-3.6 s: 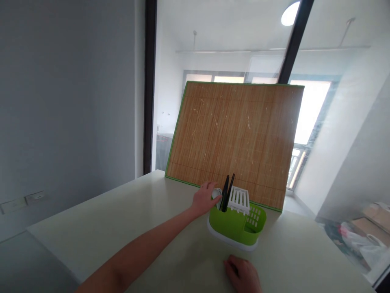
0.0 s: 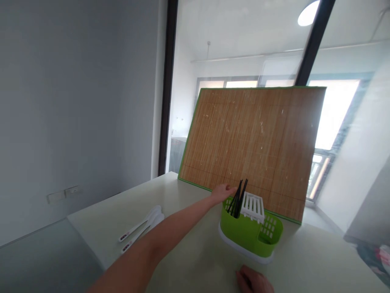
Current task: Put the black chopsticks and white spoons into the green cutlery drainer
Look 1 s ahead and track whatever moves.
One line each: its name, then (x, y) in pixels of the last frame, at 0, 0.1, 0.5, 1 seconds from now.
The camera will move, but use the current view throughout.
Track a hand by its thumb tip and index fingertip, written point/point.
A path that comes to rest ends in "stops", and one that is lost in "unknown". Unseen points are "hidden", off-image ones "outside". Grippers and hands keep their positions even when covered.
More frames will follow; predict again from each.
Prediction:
left hand: (236, 188)/(230, 187) (242, 188)/(234, 185) (246, 187)/(244, 187) (241, 195)/(236, 201)

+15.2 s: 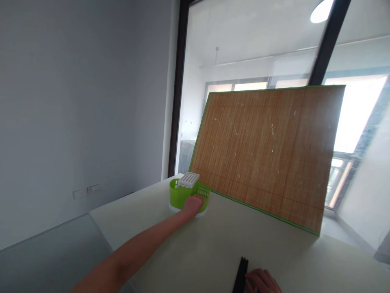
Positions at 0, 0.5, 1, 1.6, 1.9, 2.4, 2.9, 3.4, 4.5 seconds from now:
green cutlery drainer: (188, 194) (257, 228) (260, 234) stops
left hand: (209, 204)/(208, 200) (285, 258)/(284, 259) (284, 274)/(287, 266) (240, 289)/(235, 284) (236, 288)/(233, 282) (233, 287)/(232, 280) stops

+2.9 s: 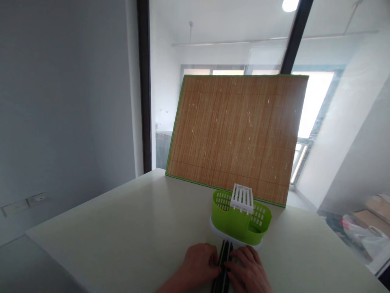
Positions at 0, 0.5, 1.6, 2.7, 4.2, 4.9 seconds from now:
pair of black chopsticks: hidden hidden hidden (210, 193) (230, 192) (230, 192)
right hand: (230, 274)/(225, 266) (230, 276)/(223, 266) (227, 271)/(223, 265) (223, 255)/(219, 249) (231, 250)/(226, 250) (234, 247)/(230, 249)

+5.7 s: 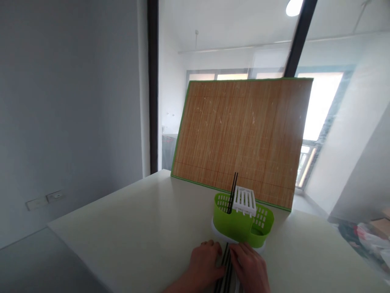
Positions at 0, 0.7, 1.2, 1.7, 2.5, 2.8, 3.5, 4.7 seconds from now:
pair of black chopsticks: (222, 267) (199, 265) (188, 256) (213, 229) (220, 244) (216, 246) (205, 218) (230, 193)
left hand: (221, 268)/(220, 255) (205, 251)/(207, 249) (203, 259)/(206, 255) (210, 235)/(212, 234) (220, 243)/(222, 242) (216, 247)/(218, 248) (207, 218)/(209, 218) (232, 192)/(231, 189)
right hand: (233, 250)/(230, 252) (231, 252)/(228, 252) (230, 254)/(227, 255) (223, 261)/(220, 254) (213, 269)/(213, 271) (212, 272)/(211, 272) (216, 268)/(213, 259) (219, 264)/(216, 267)

